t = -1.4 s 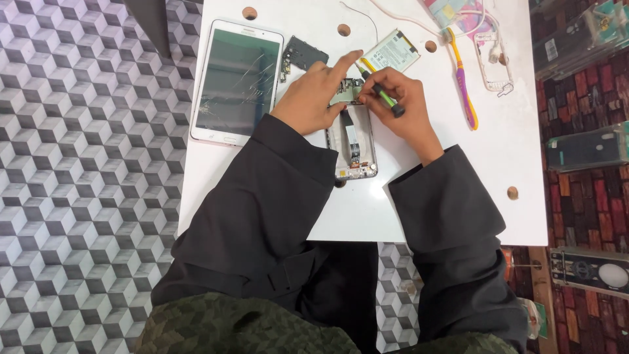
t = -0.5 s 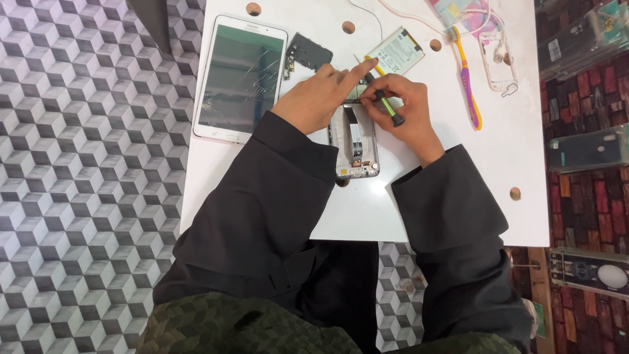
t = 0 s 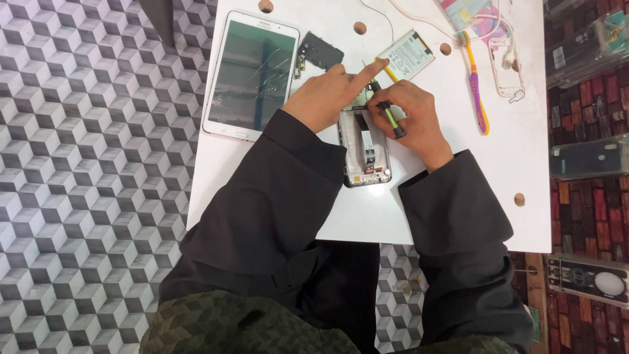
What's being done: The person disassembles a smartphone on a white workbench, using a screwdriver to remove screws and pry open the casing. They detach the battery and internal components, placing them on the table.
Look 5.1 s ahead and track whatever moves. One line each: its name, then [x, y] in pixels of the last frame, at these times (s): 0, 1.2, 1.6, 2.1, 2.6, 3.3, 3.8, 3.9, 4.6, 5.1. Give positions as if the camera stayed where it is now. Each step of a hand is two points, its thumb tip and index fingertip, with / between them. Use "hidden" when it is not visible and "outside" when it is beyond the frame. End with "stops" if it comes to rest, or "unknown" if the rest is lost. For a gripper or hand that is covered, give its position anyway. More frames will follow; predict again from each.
green and black screwdriver: [385, 108] [374, 122] [366, 127] [407, 93] [410, 91] [431, 83] [440, 85] [439, 87] [433, 89] [432, 81]
opened smartphone frame: [364, 140] [361, 138] [363, 137] [366, 137] [371, 138] [380, 142] stops
phone motherboard: [361, 97] [360, 99] [358, 98] [369, 97] [373, 92] [379, 85] [385, 100] [386, 105] [382, 85] [380, 87]
left hand: [343, 98]/[382, 57] [351, 102]/[381, 53] [351, 111]/[380, 52] [351, 100]/[387, 60] [348, 90]/[391, 54] [383, 76]/[375, 40] [390, 83]/[400, 80] [390, 99]/[397, 81] [387, 81]/[383, 68] [385, 94]/[394, 71]
right hand: [378, 113]/[375, 103] [374, 118]/[366, 112] [371, 121]/[363, 115] [390, 92]/[396, 83] [397, 88]/[403, 77] [408, 81]/[422, 69] [411, 84]/[431, 74] [414, 85]/[434, 75] [404, 91]/[425, 78] [395, 98]/[424, 65]

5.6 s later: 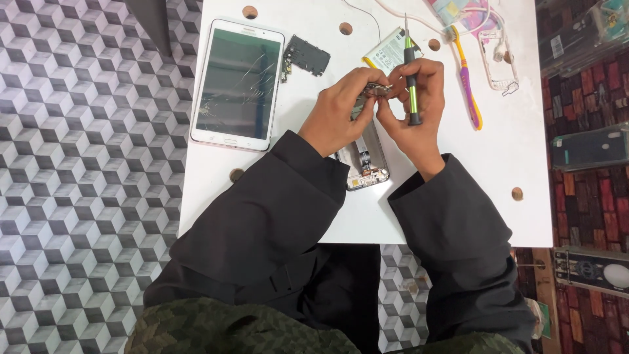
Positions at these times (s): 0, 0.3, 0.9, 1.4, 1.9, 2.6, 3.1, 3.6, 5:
green and black screwdriver: [411, 86] [408, 87] [408, 91] [408, 91] [406, 93] [408, 93] [407, 92] [405, 93] [430, 70]
phone motherboard: [370, 95] [371, 96] [373, 98] [373, 96] [375, 98] [377, 97] [370, 95] [376, 96] [401, 91]
left hand: [373, 99]/[382, 79] [374, 101]/[383, 83] [372, 101]/[382, 84] [373, 101]/[381, 81] [372, 101]/[380, 88] [373, 101]/[382, 86] [368, 101]/[381, 80] [362, 105]/[383, 83] [350, 77]/[348, 73]
right hand: [380, 99]/[405, 73] [379, 102]/[403, 79] [378, 104]/[404, 79] [378, 103]/[403, 79] [378, 105]/[402, 82] [378, 104]/[402, 80] [378, 108]/[402, 79] [381, 99]/[399, 81] [417, 82]/[421, 57]

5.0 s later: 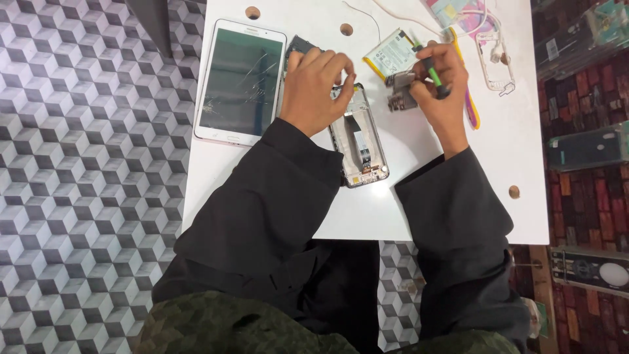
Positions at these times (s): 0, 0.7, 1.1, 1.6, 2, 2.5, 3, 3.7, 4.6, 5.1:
green and black screwdriver: [429, 71] [438, 74] [411, 58] [385, 83] [382, 89] [380, 84] [402, 76] [401, 67] [384, 78] [362, 94]
opened smartphone frame: [357, 137] [357, 137] [357, 137] [357, 137] [357, 137] [357, 137] [357, 136] [362, 105] [359, 99] [355, 96]
phone motherboard: [401, 90] [424, 118] stops
left hand: [351, 77]/[348, 74] [289, 37]/[281, 33] [248, 21]/[251, 17] outside outside outside [359, 199]/[383, 162] [356, 155]/[354, 138] [354, 135]/[358, 129] [339, 129]/[353, 118]
right hand: [417, 83]/[421, 58] [428, 54]/[430, 56] [410, 39]/[405, 48] [373, 64]/[376, 68] [369, 72]/[372, 75] [369, 74]/[371, 67] [387, 67]/[393, 71] [397, 64]/[388, 82] [377, 71]/[376, 90] [358, 92]/[354, 103]

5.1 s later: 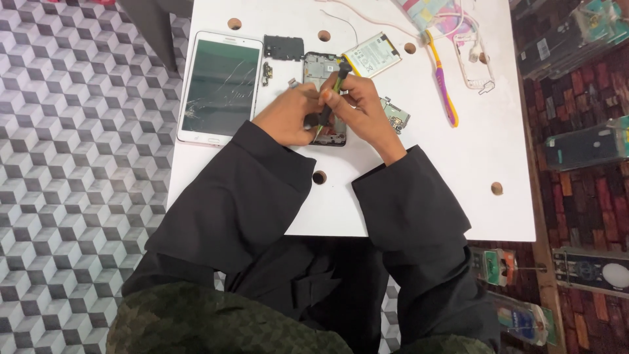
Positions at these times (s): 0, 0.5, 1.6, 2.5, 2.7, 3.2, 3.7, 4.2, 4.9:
green and black screwdriver: [332, 96] [332, 97] [345, 74] [352, 85] [353, 85] [348, 87] [346, 87] [352, 84] [346, 93]
opened smartphone frame: [324, 98] [327, 98] [328, 117] [336, 149] stops
left hand: [314, 131]/[328, 120] [316, 118]/[328, 98] [319, 115]/[324, 59] [325, 135]/[333, 71] [326, 134]/[335, 72] [322, 131]/[334, 74] [324, 131]/[335, 75] [325, 134]/[336, 74] [322, 129]/[336, 73]
right hand: [327, 94]/[327, 106] [333, 87]/[327, 100] [345, 69]/[338, 71] [355, 71]/[339, 94] [358, 72]/[342, 90] [349, 75]/[336, 91] [345, 77]/[335, 91] [361, 68]/[342, 90] [347, 81]/[335, 100]

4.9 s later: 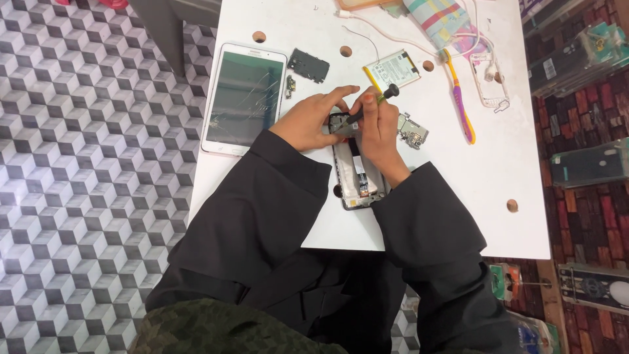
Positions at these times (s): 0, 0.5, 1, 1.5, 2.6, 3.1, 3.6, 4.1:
green and black screwdriver: [370, 106] [372, 97] [386, 92] [384, 92] [394, 90] [386, 92] [376, 97] [371, 99]
left hand: [342, 141]/[359, 86] [346, 140]/[358, 91] [341, 139]/[360, 88] [338, 141]/[357, 120] [355, 143]/[358, 120] [355, 141]/[357, 120] [354, 142]/[354, 120] [351, 138]/[349, 121]
right hand: [372, 95]/[356, 113] [375, 87]/[361, 99] [385, 85]/[380, 93] [381, 84]/[381, 92] [399, 74]/[387, 92] [388, 80]/[376, 98] [378, 82]/[366, 107] [375, 85]/[364, 102]

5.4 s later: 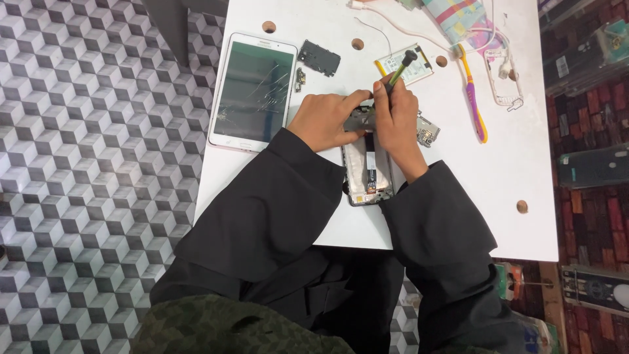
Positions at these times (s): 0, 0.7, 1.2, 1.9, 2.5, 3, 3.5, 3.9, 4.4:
green and black screwdriver: [391, 82] [390, 86] [386, 87] [387, 84] [380, 89] [388, 80] [394, 82] [370, 93] [399, 81]
left hand: [360, 134]/[363, 97] [359, 133]/[342, 119] [358, 133]/[343, 118] [360, 134]/[343, 120] [360, 133]/[342, 121] [360, 134]/[344, 119] stops
right hand: [379, 83]/[378, 88] [380, 81]/[379, 84] [374, 85]/[376, 84] [375, 84]/[377, 84] [368, 90]/[371, 88] [378, 78]/[376, 84] [386, 79]/[379, 85] [357, 97]/[362, 93] [386, 80]/[383, 85]

